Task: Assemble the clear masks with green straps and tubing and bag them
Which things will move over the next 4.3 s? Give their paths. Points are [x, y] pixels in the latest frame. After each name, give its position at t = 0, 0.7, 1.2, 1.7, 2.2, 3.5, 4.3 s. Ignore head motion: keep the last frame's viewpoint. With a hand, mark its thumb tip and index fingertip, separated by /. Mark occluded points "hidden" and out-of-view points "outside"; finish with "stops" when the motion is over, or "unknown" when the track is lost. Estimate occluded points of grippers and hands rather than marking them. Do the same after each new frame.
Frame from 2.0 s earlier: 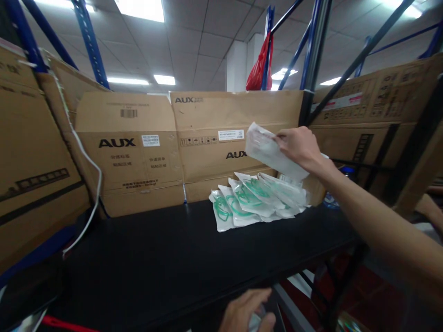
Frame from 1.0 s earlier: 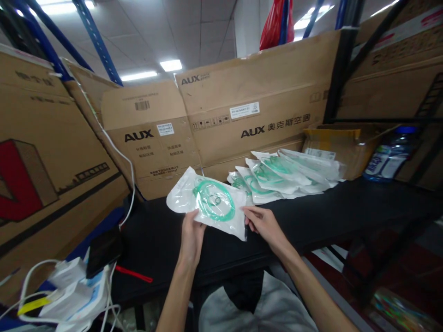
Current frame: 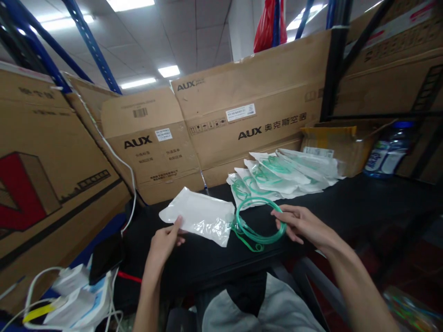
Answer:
white and clear packaging pouch: [199, 216] [202, 205] [210, 195] stops
coiled green tubing: [261, 220] [282, 220] [250, 226] [236, 224] [240, 223] [242, 195] [189, 206]
clear oxygen mask: [239, 227] [250, 222] [220, 230] [215, 232] [217, 244] [220, 233] [213, 231]
green elastic strap: [249, 243] [265, 248] [230, 261] [219, 260] [229, 269] [234, 240] [234, 240]
left hand: [180, 218]/[183, 230] [217, 204]/[203, 201] [225, 187]/[214, 187] [219, 222]/[219, 218] [219, 239]/[219, 238] [221, 217]/[220, 221] [176, 207]/[189, 212]
right hand: [270, 213]/[276, 222] [291, 212]/[298, 224] [260, 219]/[261, 226] [237, 222]/[236, 221] [228, 245]/[225, 242] [241, 198]/[242, 203] [191, 215]/[185, 215]

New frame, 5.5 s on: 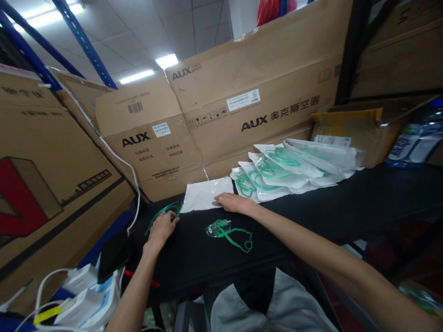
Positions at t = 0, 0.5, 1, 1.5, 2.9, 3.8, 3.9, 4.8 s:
coiled green tubing: [165, 217] [176, 207] [175, 211] stops
clear oxygen mask: [217, 229] [217, 229] [221, 228] [232, 227] [237, 224] [237, 223] [241, 221] [243, 216]
green elastic strap: [239, 239] [239, 239] [238, 240] [242, 246] [241, 253] [245, 259] [245, 261] [254, 259]
left hand: [178, 217]/[177, 216] [186, 212]/[187, 209] [213, 223]/[213, 221] [227, 230]/[228, 221] [238, 225]/[239, 229] [236, 227]/[239, 233] [239, 235]/[242, 242] [242, 229]/[243, 236]
right hand: [218, 206]/[215, 204] [223, 201]/[224, 198] [230, 221]/[225, 216] [235, 232]/[224, 219] [242, 224]/[235, 217] [241, 224]/[235, 216] [246, 219]/[240, 213] [244, 222]/[240, 214]

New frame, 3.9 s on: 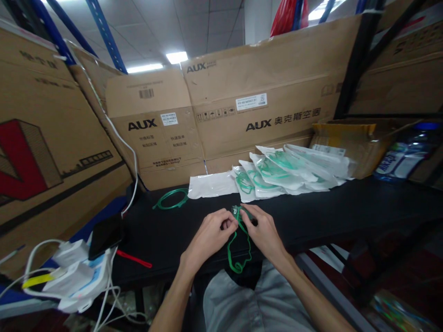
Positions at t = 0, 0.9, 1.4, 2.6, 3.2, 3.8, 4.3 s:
clear oxygen mask: [237, 214] [239, 210] [240, 210] [241, 210] [238, 212] [245, 210] [247, 210]
green elastic strap: [238, 249] [247, 248] [238, 248] [231, 253] [236, 248] [226, 261] [180, 210]
left hand: [236, 224]/[237, 230] [238, 219]/[238, 227] [232, 220]/[233, 226] [235, 223]/[234, 231] [230, 220]/[230, 228] [232, 236]/[229, 246] [167, 209]/[169, 217]
right hand: [243, 210]/[238, 205] [241, 214]/[238, 206] [239, 220]/[235, 201] [241, 220]/[235, 201] [238, 223]/[231, 206] [243, 217]/[239, 201] [243, 216]/[241, 201]

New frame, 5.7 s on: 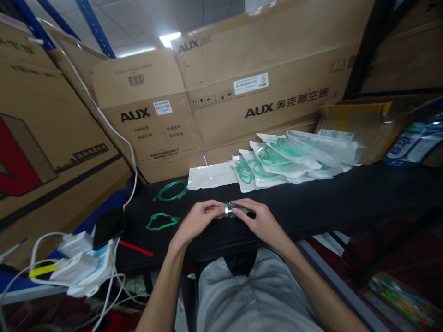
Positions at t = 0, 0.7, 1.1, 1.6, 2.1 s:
clear oxygen mask: [232, 210] [238, 211] [238, 209] [240, 210] [239, 217]
left hand: [226, 208]/[228, 209] [233, 207]/[229, 204] [234, 207]/[235, 209] [238, 208]/[238, 213] [237, 220]/[241, 208]
right hand: [233, 211]/[229, 205] [238, 210]/[232, 205] stops

